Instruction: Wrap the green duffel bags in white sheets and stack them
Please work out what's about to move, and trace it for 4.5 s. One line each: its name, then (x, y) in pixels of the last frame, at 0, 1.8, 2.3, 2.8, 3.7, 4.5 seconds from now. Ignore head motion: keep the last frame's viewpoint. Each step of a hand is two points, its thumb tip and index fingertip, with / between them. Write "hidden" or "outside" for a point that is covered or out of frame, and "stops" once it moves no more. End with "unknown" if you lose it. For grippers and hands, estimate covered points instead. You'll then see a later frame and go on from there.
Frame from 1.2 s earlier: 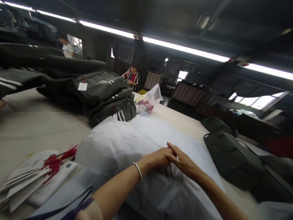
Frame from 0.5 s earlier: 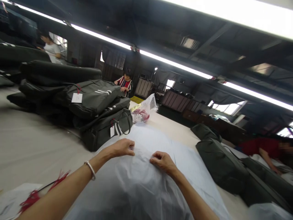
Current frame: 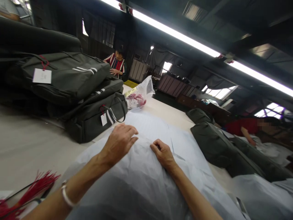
duffel bag wrapped in white sheet: (137, 183) (131, 171) stops
piece of clear tape: hidden hidden outside outside (143, 145) hidden
right hand: (152, 145)/(154, 149) outside outside outside (143, 147)/(143, 140) (140, 139)/(140, 137)

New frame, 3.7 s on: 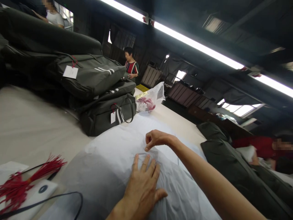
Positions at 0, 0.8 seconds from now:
left hand: (167, 192)/(160, 166) (160, 196)/(159, 168)
right hand: (146, 152)/(147, 144) (144, 143)/(144, 141)

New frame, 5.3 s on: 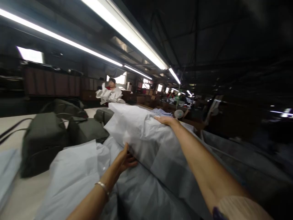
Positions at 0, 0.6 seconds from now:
duffel bag wrapped in white sheet: (153, 144) (123, 193)

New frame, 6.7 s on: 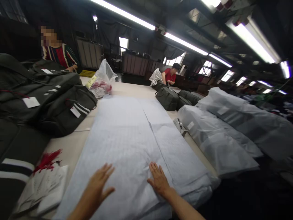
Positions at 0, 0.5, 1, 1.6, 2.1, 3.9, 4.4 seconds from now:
white wrapping sheet: (128, 153) (134, 145) (141, 128) (135, 125) (132, 126) (134, 120) (135, 119)
right hand: (149, 179)/(149, 165) (143, 174)/(144, 174) (159, 128)/(158, 132) (153, 125)/(152, 123) (142, 128)/(142, 124) unknown

